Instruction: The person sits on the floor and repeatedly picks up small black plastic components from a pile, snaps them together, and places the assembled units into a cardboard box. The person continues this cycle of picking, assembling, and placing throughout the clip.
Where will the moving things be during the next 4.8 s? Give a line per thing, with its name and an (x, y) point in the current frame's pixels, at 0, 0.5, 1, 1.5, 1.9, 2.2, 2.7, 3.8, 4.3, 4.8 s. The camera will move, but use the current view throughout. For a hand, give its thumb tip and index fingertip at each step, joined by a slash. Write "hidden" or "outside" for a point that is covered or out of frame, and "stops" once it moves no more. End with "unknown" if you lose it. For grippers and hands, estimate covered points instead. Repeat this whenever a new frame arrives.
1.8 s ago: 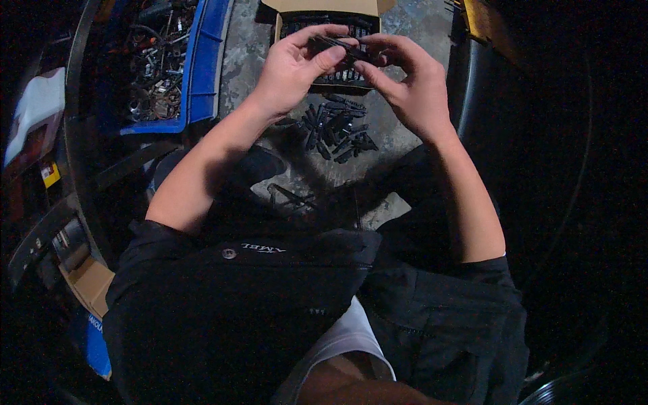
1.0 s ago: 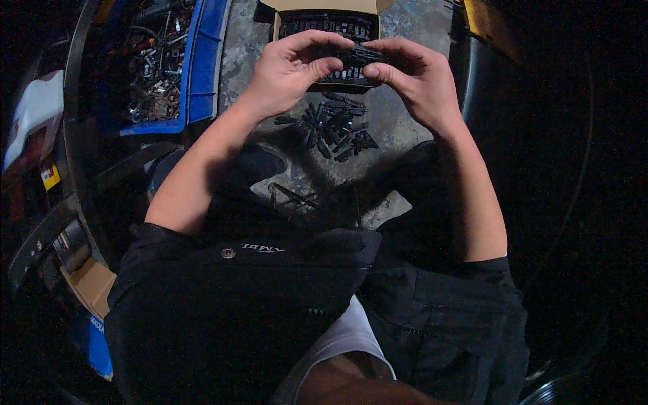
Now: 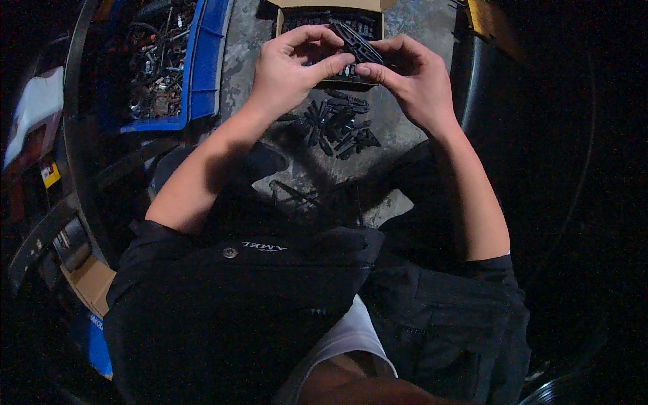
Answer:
black plastic clip assembly: (356, 44) (355, 45) (350, 45) (352, 59) (345, 67) (338, 45) (305, 26) hidden hidden hidden
black plastic clip assembly: hidden hidden hidden hidden hidden hidden hidden hidden (341, 101) (302, 85)
left hand: (343, 61)/(341, 41) (344, 66)/(337, 46) (340, 59)/(332, 42) (345, 69)/(344, 51) (333, 84)/(325, 58) (304, 123)/(297, 96) (269, 131)/(264, 98) (262, 132)/(262, 108) (270, 125)/(271, 101) (284, 98)/(287, 65)
right hand: (359, 71)/(367, 52) (358, 69)/(365, 48) (361, 67)/(366, 46) (362, 74)/(366, 54) (359, 78)/(362, 64) (336, 50)/(344, 43) (294, 31)/(307, 26) (348, 104)/(357, 89) (339, 100)/(345, 92) (312, 95)/(319, 82)

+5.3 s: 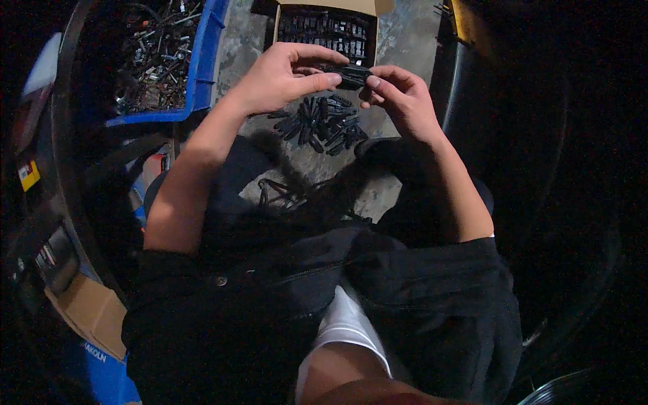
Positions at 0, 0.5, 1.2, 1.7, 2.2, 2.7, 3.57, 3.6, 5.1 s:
black plastic clip assembly: (347, 73) (363, 67) (364, 77) (341, 71) (288, 30) (285, 28) hidden hidden hidden
left hand: (336, 78)/(342, 63) (349, 67)/(353, 59) (344, 71)/(347, 70) (323, 78)/(314, 71) (294, 35)/(283, 34) (293, 27)/(280, 25) (327, 109)/(329, 104) (327, 109)/(329, 105) (350, 82)/(352, 52)
right hand: (369, 80)/(362, 76) (381, 75)/(377, 72) (371, 91)/(371, 66) (369, 95)/(369, 61) (387, 114)/(384, 94) (387, 116)/(380, 96) (384, 128)/(379, 111) (384, 127)/(379, 110) (383, 77)/(387, 66)

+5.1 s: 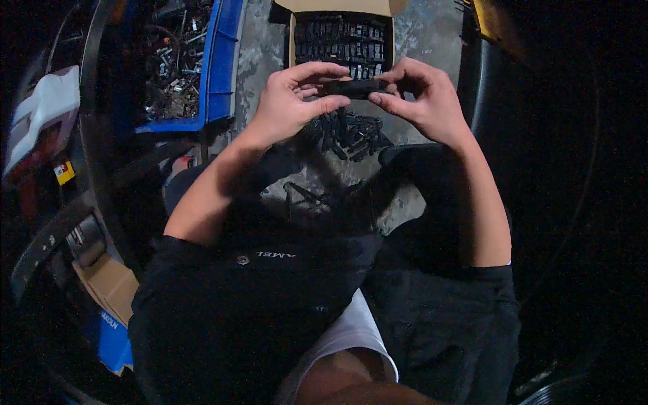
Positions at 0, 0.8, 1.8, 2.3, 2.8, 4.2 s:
black plastic clip assembly: (356, 88) (333, 92) (328, 34) hidden hidden hidden
black plastic clip assembly: hidden hidden hidden hidden (366, 117) (324, 91)
left hand: (341, 106)/(344, 73) (303, 120)/(303, 94) (270, 145)/(272, 114) (267, 137)/(271, 110) (271, 131)/(275, 107) (307, 101)/(306, 82)
right hand: (375, 101)/(384, 86) (355, 101)/(367, 96) (319, 38)/(334, 37) (348, 56)/(355, 49) (359, 122)/(369, 111) (340, 109)/(346, 79)

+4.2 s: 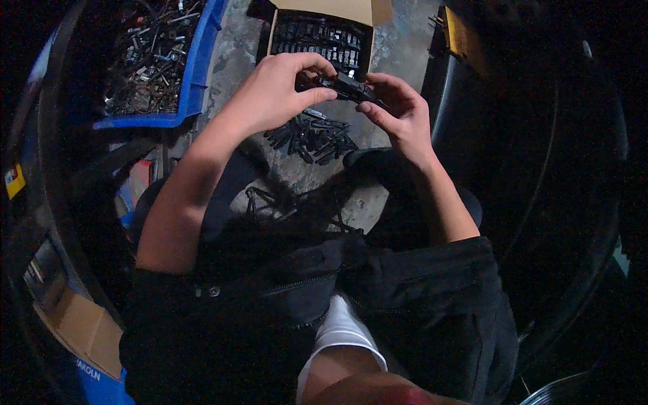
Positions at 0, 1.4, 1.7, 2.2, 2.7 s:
black plastic clip assembly: (346, 87) (349, 109) (348, 96) (343, 82) (313, 37)
left hand: (332, 94)/(327, 75) (341, 116)/(345, 97) (338, 106)/(335, 89) (317, 130)/(321, 106) (277, 142)/(277, 118)
right hand: (363, 106)/(366, 78) (360, 115)/(353, 99) (366, 100)/(361, 86) (341, 80)/(343, 69) (305, 38)/(311, 34)

